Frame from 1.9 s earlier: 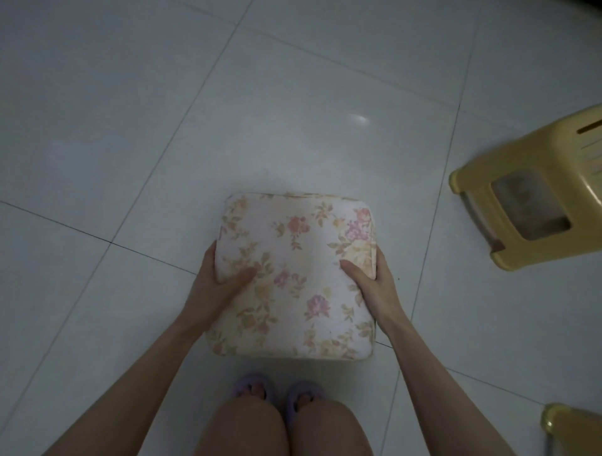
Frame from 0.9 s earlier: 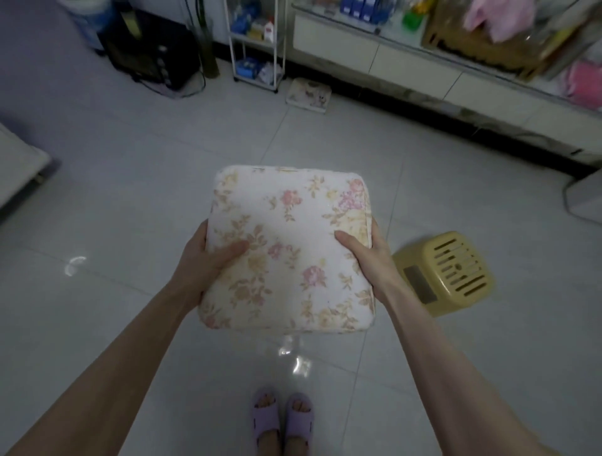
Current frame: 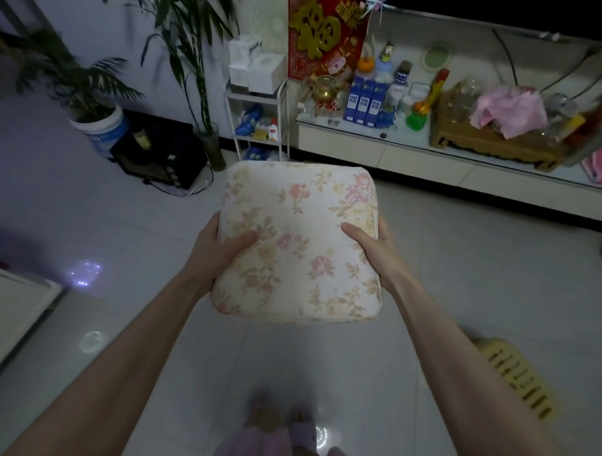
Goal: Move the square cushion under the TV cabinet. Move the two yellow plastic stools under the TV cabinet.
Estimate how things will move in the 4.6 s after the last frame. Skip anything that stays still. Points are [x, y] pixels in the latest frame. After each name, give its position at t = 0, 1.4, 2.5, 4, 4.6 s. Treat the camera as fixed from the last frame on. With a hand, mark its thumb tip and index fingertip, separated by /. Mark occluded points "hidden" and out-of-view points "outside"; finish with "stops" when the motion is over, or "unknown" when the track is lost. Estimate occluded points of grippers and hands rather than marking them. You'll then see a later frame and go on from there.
floral square cushion stool: [297, 242] [292, 179] [297, 199] [290, 195] [290, 195]
left hand: [257, 230]/[242, 210] [278, 148]/[273, 144] [284, 173]/[280, 168] [309, 121]/[310, 113] [361, 205]/[375, 189]
right hand: [342, 224]/[356, 207] [309, 154]/[317, 150] [308, 179]/[314, 175] [341, 131]/[356, 135] [397, 223]/[415, 237]

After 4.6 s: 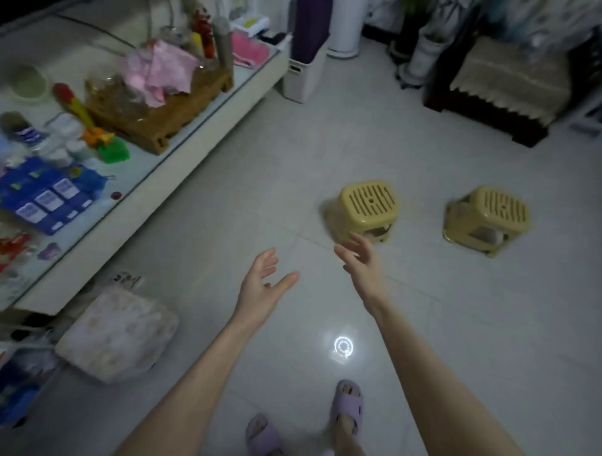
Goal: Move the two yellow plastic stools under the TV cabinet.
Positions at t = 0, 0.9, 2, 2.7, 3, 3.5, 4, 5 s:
yellow plastic stool: [365, 209] [365, 209] [365, 209] [364, 213] [370, 197] [382, 159] [338, 173] [209, 212]
left hand: [297, 274]/[277, 249] [465, 204]/[453, 188] [386, 188]/[369, 187] [366, 204]/[346, 199] [373, 187]/[351, 182] [402, 141]/[368, 139] [360, 167]/[320, 174] [192, 217]/[150, 238]
right hand: [335, 245]/[346, 233] [502, 195]/[500, 191] [411, 176]/[412, 174] [391, 196]/[398, 185] [402, 174]/[408, 162] [433, 122]/[432, 106] [386, 130]/[378, 107] [224, 171]/[220, 149]

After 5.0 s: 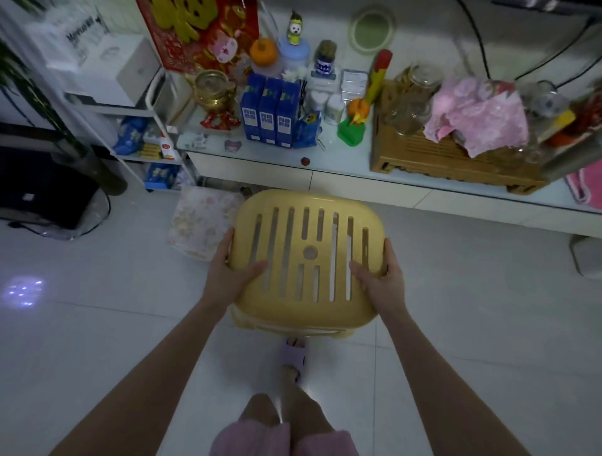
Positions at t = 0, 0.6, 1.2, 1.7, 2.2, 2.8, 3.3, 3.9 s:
yellow plastic stool: [309, 257] [298, 232] [292, 237] stops
left hand: [265, 259]/[230, 226] [270, 229]/[251, 208] [270, 237]/[255, 220] [270, 237]/[256, 222] [272, 233]/[265, 221] [299, 218]/[285, 196] [382, 304]/[380, 253] outside
right hand: [351, 261]/[384, 236] [324, 231]/[349, 216] [310, 238]/[327, 226] [308, 238]/[327, 228] [314, 232]/[332, 224] [351, 209]/[367, 203] [456, 315]/[481, 313] outside

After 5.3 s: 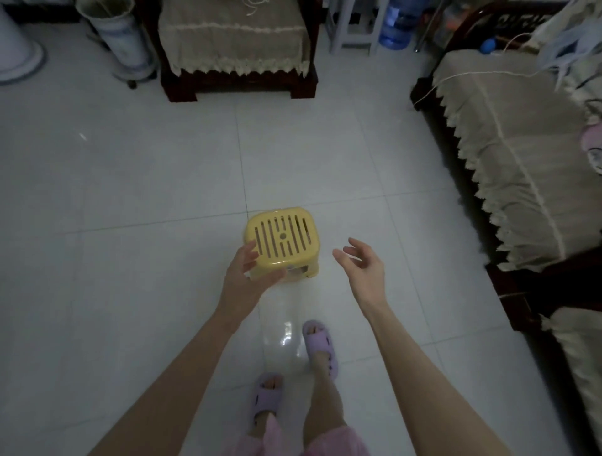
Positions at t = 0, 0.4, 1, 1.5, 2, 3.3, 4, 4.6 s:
yellow plastic stool: [282, 240] [282, 240] [282, 240] [282, 243] [278, 222] [107, 396] outside outside
left hand: [284, 268]/[260, 237] [293, 225]/[268, 210] [272, 237]/[251, 230] [268, 241]/[245, 233] [256, 216]/[224, 208] outside unknown
right hand: [335, 249]/[347, 237] [332, 204]/[338, 197] [302, 221]/[310, 210] [299, 227]/[309, 211] [300, 194]/[312, 172] [91, 364]/[54, 292] outside unknown

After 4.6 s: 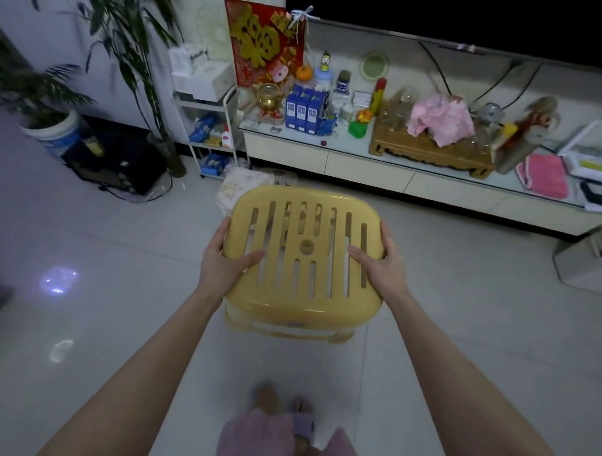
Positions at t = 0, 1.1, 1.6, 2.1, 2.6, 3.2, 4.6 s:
yellow plastic stool: [305, 253] [300, 148] [311, 154] [310, 174] [308, 191] [308, 201] [300, 199]
left hand: [263, 250]/[227, 216] [277, 138]/[261, 128] [292, 145]/[275, 140] [294, 168]/[280, 161] [293, 187]/[281, 177] [294, 197]/[282, 189] [298, 165]/[290, 163]
right hand: [349, 246]/[382, 219] [327, 146]/[349, 139] [333, 152]/[352, 145] [330, 172]/[347, 166] [326, 191]/[341, 184] [324, 200]/[339, 194] [323, 169]/[334, 167]

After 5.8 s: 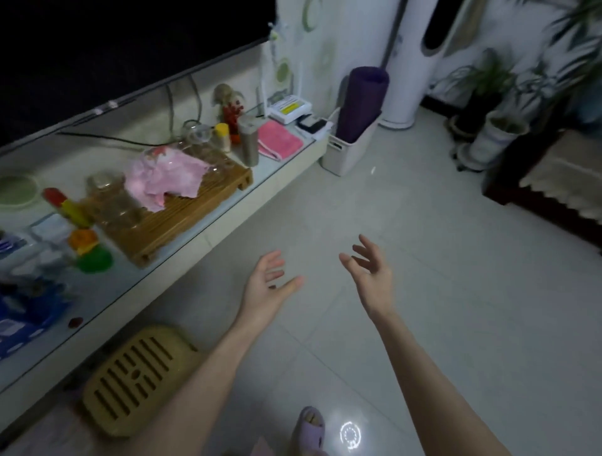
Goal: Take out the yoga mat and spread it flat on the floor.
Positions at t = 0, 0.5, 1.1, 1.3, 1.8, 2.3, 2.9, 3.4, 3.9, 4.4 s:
rolled purple yoga mat: [362, 102] [362, 102] [362, 102] [362, 102] [362, 102] [362, 102] [362, 102] [365, 106] [362, 116] [364, 108]
left hand: [303, 279]/[283, 252] [447, 213]/[435, 185] [465, 103]/[456, 84] [467, 84]/[457, 69] [465, 41]/[455, 29] [425, 29]/[413, 24] [397, 40]/[383, 43] [381, 63]/[368, 67] [371, 79]/[362, 85] [377, 71]/[369, 75]
right hand: [341, 253]/[357, 233] [493, 202]/[511, 192] [501, 94]/[514, 93] [497, 77]/[507, 77] [481, 38]/[487, 36] [439, 21]/[441, 20] [401, 29]/[397, 31] [382, 52]/[376, 52] [374, 70]/[370, 66] [380, 57]/[377, 61]

